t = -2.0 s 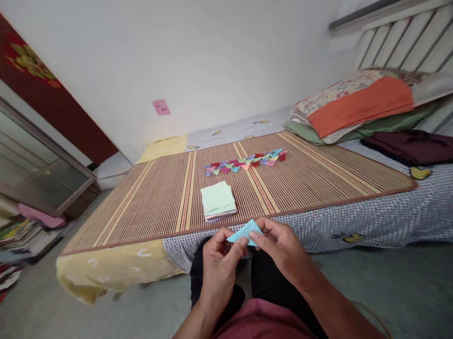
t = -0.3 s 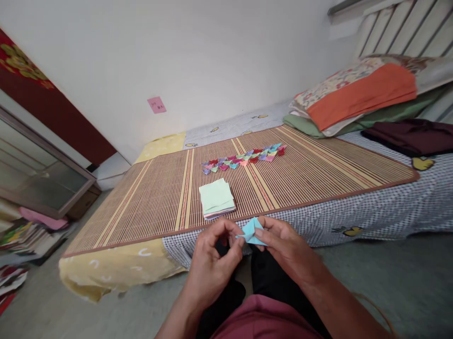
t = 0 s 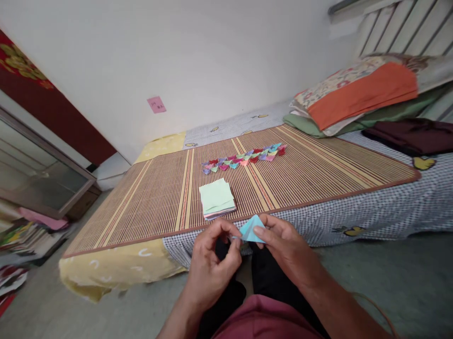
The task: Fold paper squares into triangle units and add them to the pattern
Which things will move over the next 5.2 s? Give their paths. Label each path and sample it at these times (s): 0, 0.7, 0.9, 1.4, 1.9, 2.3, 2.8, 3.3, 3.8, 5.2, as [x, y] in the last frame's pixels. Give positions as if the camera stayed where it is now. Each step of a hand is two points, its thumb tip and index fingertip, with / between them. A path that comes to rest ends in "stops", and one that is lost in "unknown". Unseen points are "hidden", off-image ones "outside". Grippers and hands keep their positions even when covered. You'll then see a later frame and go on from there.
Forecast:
light blue folded paper: [251, 230] [248, 224] [247, 228] [242, 232] [235, 199] [218, 171] [212, 170] stops
left hand: [239, 236]/[240, 241] [225, 225]/[224, 222] [245, 236]/[240, 238] [245, 235]/[240, 248] [229, 193]/[224, 201] [213, 165]/[212, 174] [208, 166]/[207, 171] [207, 167]/[210, 176] [206, 169]/[208, 177] [212, 164]/[215, 167]
right hand: [252, 226]/[254, 235] [251, 222]/[252, 230] [250, 226]/[250, 233] [242, 232]/[247, 242] [226, 200]/[234, 206] [219, 167]/[223, 169] [218, 159]/[217, 165] [213, 167]/[218, 176] [213, 167]/[220, 176] [220, 168]/[210, 166]

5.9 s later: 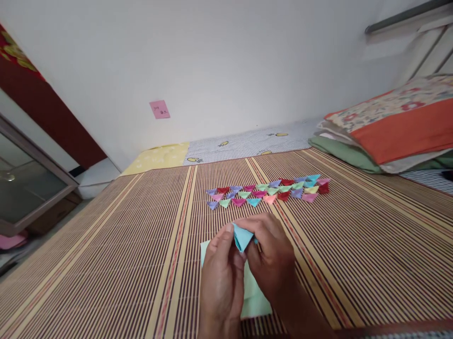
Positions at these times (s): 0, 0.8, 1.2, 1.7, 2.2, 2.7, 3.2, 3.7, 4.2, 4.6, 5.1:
light blue folded paper: [242, 237] [244, 242] [253, 241] [245, 239] [245, 240] [255, 241] [258, 240] [257, 240] [246, 230] [247, 232] [262, 226]
left hand: [235, 224]/[234, 228] [243, 226]/[244, 229] [247, 225]/[250, 224] [240, 225]/[242, 226] [238, 224]/[242, 221] [245, 226]/[252, 230] [245, 225]/[254, 223] [250, 227]/[254, 223] [237, 226]/[243, 217] [237, 227]/[237, 221] [259, 233]/[247, 218]
right hand: [249, 230]/[236, 227] [243, 229]/[237, 231] [249, 227]/[242, 230] [247, 227]/[243, 225] [250, 225]/[241, 227] [249, 228]/[241, 227] [247, 231]/[243, 229] [250, 229]/[243, 226] [250, 224]/[249, 219] [250, 224]/[248, 225] [264, 210]/[257, 207]

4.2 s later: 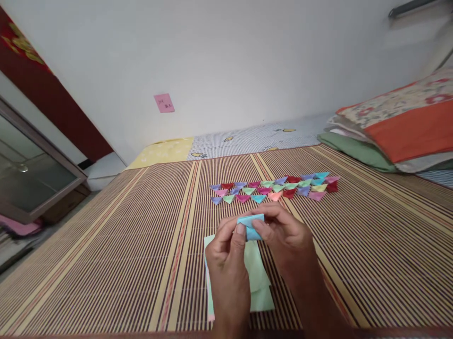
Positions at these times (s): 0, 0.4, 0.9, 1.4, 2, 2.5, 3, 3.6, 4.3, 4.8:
light blue folded paper: [251, 226] [252, 228] [267, 223] [256, 226] [260, 232] [250, 221] [245, 218] [240, 225] [244, 229] [246, 228]
left hand: [242, 222]/[248, 213] [242, 223]/[242, 217] [265, 229]/[253, 214] [257, 226]/[254, 231] [254, 225]/[252, 227] [251, 220]/[240, 216] [250, 224]/[246, 221] [251, 226]/[237, 218] [254, 227]/[243, 220] [252, 226]/[243, 221]
right hand: [256, 220]/[254, 216] [255, 220]/[253, 221] [270, 207]/[263, 204] [258, 220]/[254, 216] [264, 217]/[260, 219] [264, 217]/[260, 218] [261, 220]/[254, 219] [256, 228]/[250, 225] [262, 223]/[257, 226] [260, 223]/[256, 226]

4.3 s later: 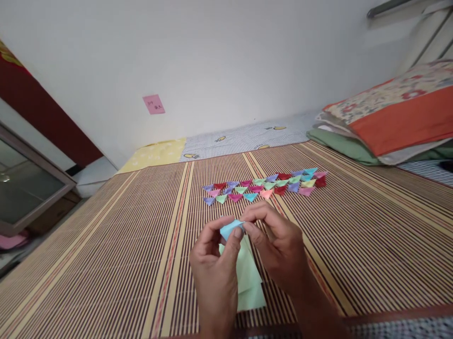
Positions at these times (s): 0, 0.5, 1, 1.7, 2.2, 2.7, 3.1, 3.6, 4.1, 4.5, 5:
light blue folded paper: [231, 230] [233, 229] [239, 235] [236, 230] [238, 230] [238, 230] [242, 235] [243, 240] [232, 237] [233, 231] [227, 225]
left hand: [241, 227]/[232, 221] [238, 226]/[231, 221] [240, 225]/[236, 224] [237, 223]/[232, 219] [233, 221]/[233, 222] [232, 220]/[233, 219] [238, 223]/[240, 223] [238, 224]/[236, 230] [225, 221]/[222, 227] [226, 221]/[222, 226] [221, 218]/[218, 225]
right hand: [248, 223]/[243, 226] [247, 223]/[242, 226] [248, 221]/[243, 226] [245, 219]/[242, 226] [246, 218]/[242, 222] [247, 217]/[239, 220] [247, 219]/[242, 225] [243, 221]/[241, 225] [236, 231]/[242, 241] [233, 238]/[238, 247] [237, 229]/[240, 245]

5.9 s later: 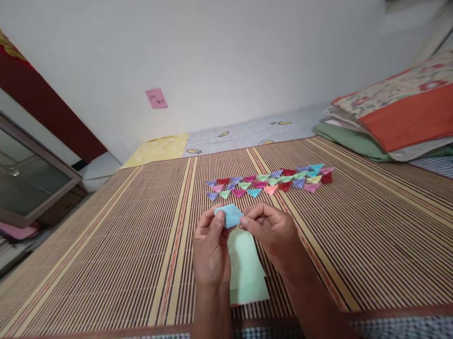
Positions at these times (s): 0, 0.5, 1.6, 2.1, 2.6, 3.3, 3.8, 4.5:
light blue folded paper: [230, 216] [236, 215] [239, 217] [237, 215] [242, 217] [236, 223] [244, 226] [251, 230]
left hand: [224, 210]/[221, 211] [224, 212]/[219, 206] [229, 213]/[232, 222] [226, 213]/[225, 219] [231, 213]/[232, 222] [224, 213]/[224, 224] [242, 216]/[240, 227] [247, 222]/[242, 221]
right hand: [241, 218]/[247, 224] [247, 213]/[247, 211] [252, 213]/[251, 211] [247, 216]/[251, 222] [250, 211]/[248, 212] [242, 220]/[244, 226] [243, 214]/[244, 220] [247, 211]/[250, 219]

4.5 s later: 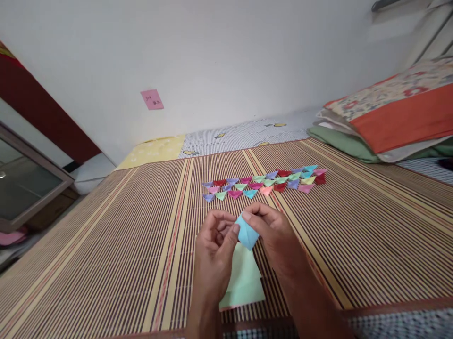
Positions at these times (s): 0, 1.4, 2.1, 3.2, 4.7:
light blue folded paper: [246, 232] [236, 224] [232, 227] [234, 238] [235, 236]
left hand: [242, 223]/[237, 222] [239, 227]/[241, 218] [223, 217]/[228, 219] [230, 225]/[238, 227] [229, 222]/[234, 232]
right hand: [242, 213]/[245, 221] [240, 220]/[237, 227] [233, 225]/[237, 234] [235, 229]/[238, 238] [239, 226]/[244, 237]

